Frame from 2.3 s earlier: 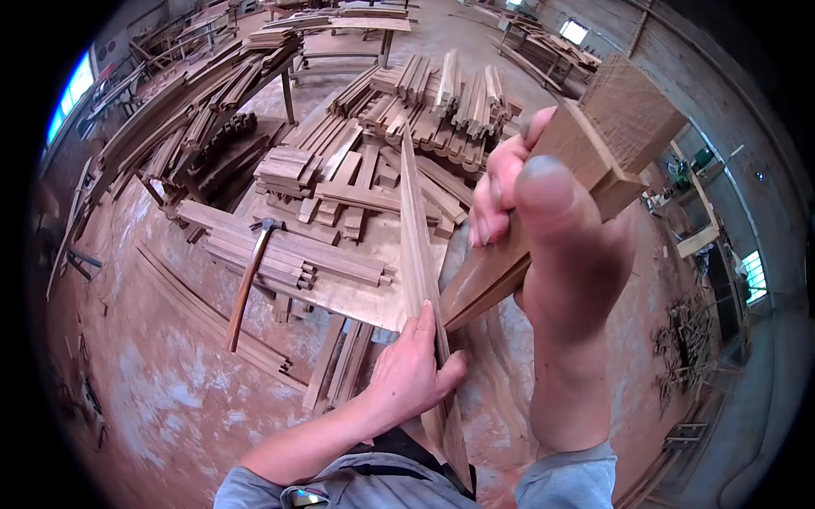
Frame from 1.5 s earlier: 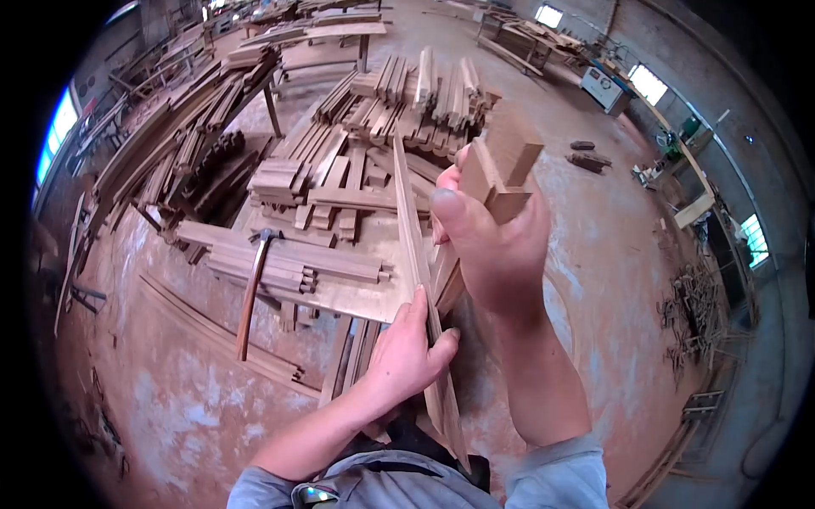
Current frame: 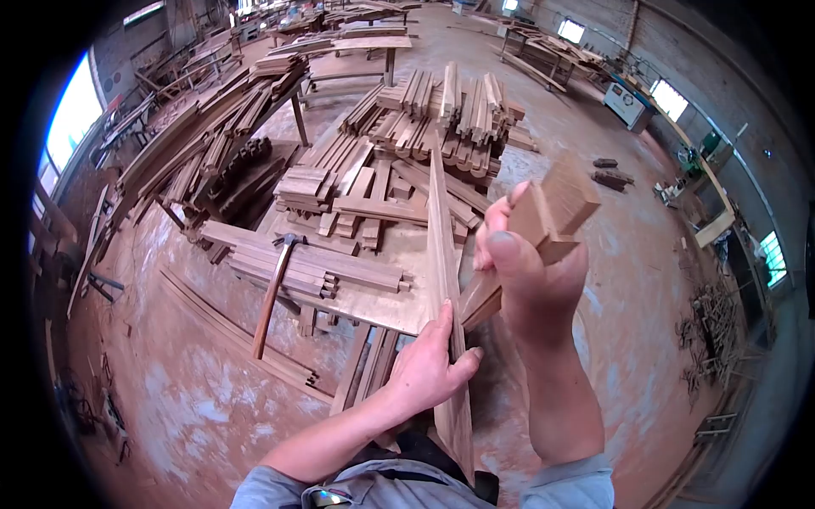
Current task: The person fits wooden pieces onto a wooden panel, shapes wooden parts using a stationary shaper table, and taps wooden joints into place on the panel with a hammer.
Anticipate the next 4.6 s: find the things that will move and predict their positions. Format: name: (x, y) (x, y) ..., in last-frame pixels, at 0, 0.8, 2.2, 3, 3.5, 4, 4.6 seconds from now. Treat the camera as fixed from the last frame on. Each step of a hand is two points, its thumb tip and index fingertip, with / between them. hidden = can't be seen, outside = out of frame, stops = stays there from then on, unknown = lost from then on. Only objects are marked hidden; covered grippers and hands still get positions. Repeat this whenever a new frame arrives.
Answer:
grooved wooden panel: (444, 293) (425, 375) (343, 358) (373, 314) (369, 317) stops
wooden rail with tenon ends: (522, 248) (398, 228) (266, 269) (271, 303) (274, 304) (269, 303) (268, 301)
claw hammer with wooden handle: (273, 290) (273, 290) (334, 149) (512, 318) (432, 404) (422, 413) (422, 415)
left hand: (476, 354)/(442, 304) (413, 341)/(396, 294) (280, 293)/(281, 237) (334, 316)/(315, 286) (322, 311)/(313, 295) (319, 312)/(315, 305) (320, 312)/(318, 308)
right hand: (481, 228)/(509, 194) (328, 234)/(387, 211) (282, 183)/(292, 201) (477, 328)/(486, 326) (432, 396)/(430, 400) (419, 393)/(412, 402) (420, 392)/(412, 400)

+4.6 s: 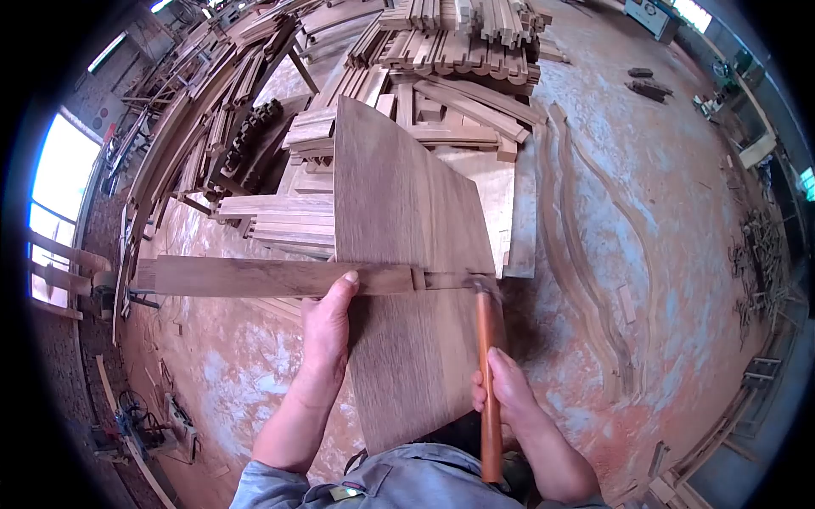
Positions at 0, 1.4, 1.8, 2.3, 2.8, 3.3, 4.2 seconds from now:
grooved wooden panel: (410, 267) (416, 272) (422, 278) (468, 270) (464, 267) (468, 262) (489, 246)
wooden rail with tenon ends: (283, 277) (244, 286) (244, 292) (303, 282) (340, 282) (366, 284) (479, 361)
claw hammer with wooden handle: (488, 366) (530, 348) (531, 340) (578, 306) (578, 251) (582, 237) outside
left hand: (350, 277)/(349, 271) (308, 275)/(315, 262) (300, 278)/(314, 268) (364, 314)/(376, 308) (424, 321)/(430, 314) (438, 315)/(443, 311) (405, 404)/(411, 397)
right hand: (488, 352)/(479, 362) (512, 342)/(517, 344) (525, 332)/(525, 337) (570, 307)/(572, 314) (573, 252)/(577, 257) (575, 239)/(579, 238) outside

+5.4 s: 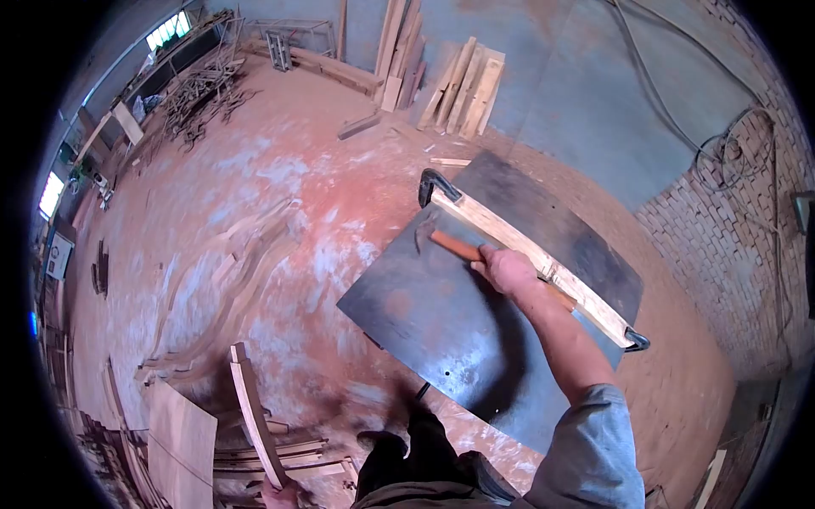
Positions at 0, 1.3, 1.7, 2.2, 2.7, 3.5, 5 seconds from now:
wooden rail with tenon ends: (256, 420) outside outside outside (421, 498) (615, 351) (573, 305)
claw hammer with wooden handle: (484, 258) (239, 470) outside outside hidden hidden hidden
left hand: (293, 487)/(291, 481) outside outside outside (419, 504)/(416, 488) (624, 363)/(604, 353) (559, 302)/(528, 299)
right hand: (474, 265)/(487, 259) (296, 483)/(293, 465) outside outside (499, 502)/(499, 488) (648, 380)/(642, 381) (627, 350)/(610, 340)

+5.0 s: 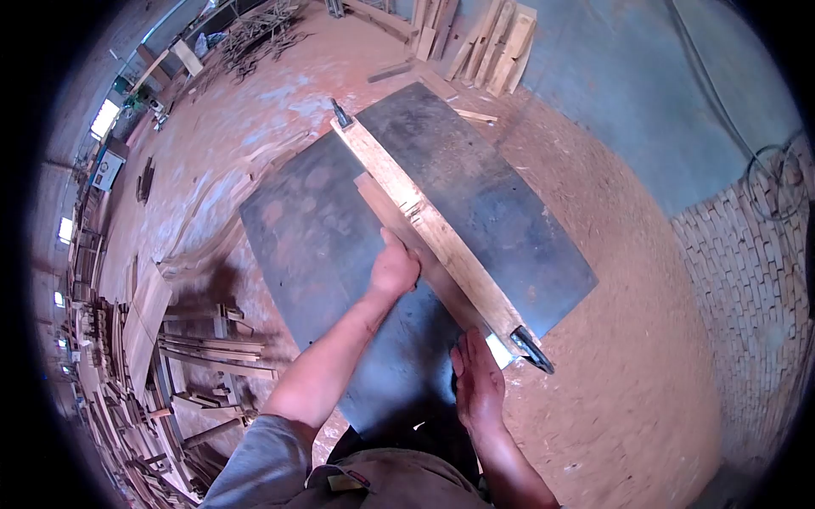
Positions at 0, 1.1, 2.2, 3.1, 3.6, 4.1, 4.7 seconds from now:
wooden rail with tenon ends: (423, 258) (330, 160) (484, 338) (448, 292) (414, 247) (360, 181) (290, 209)
left hand: (414, 251)/(383, 237) (340, 162)/(336, 166) (480, 347)/(449, 320) (437, 280)/(405, 266) (405, 232)/(382, 230) (352, 161)/(343, 168) (282, 229)/(298, 212)
right hand: (480, 353)/(475, 330) (325, 263)/(323, 252) (543, 408)/(543, 398) (516, 394)/(511, 372) (468, 342)/(466, 324) (386, 237)/(385, 229) (346, 307)/(349, 294)

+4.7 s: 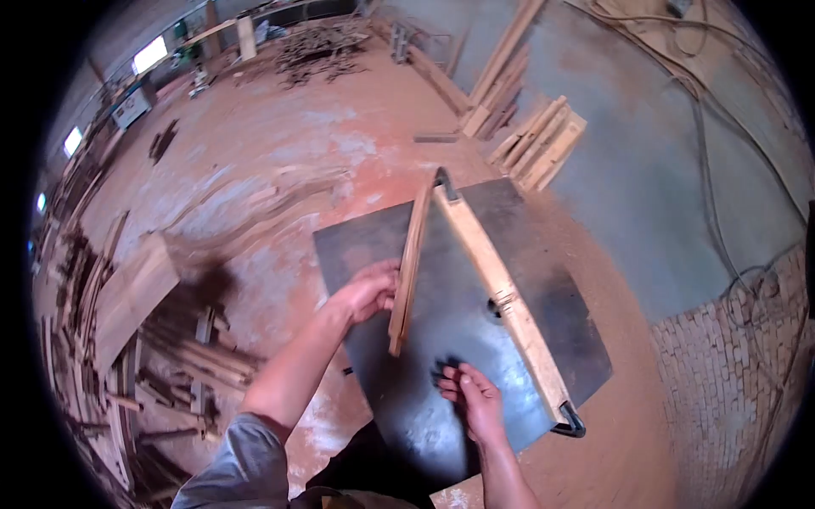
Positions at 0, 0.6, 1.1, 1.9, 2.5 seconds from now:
grooved wooden panel: (134, 293) (134, 293) (134, 293) (126, 296) (96, 255)
wooden rail with tenon ends: (409, 267) (247, 342) (154, 286) (162, 249) (122, 126)
left hand: (400, 285)/(413, 272) (255, 392)/(260, 364) (153, 341)/(150, 335) (118, 317)/(115, 305) (77, 257)/(75, 255)
right hand: (461, 373)/(455, 362) (258, 370)/(267, 359) (152, 311)/(154, 302) (156, 250)/(165, 256) (121, 116)/(119, 131)

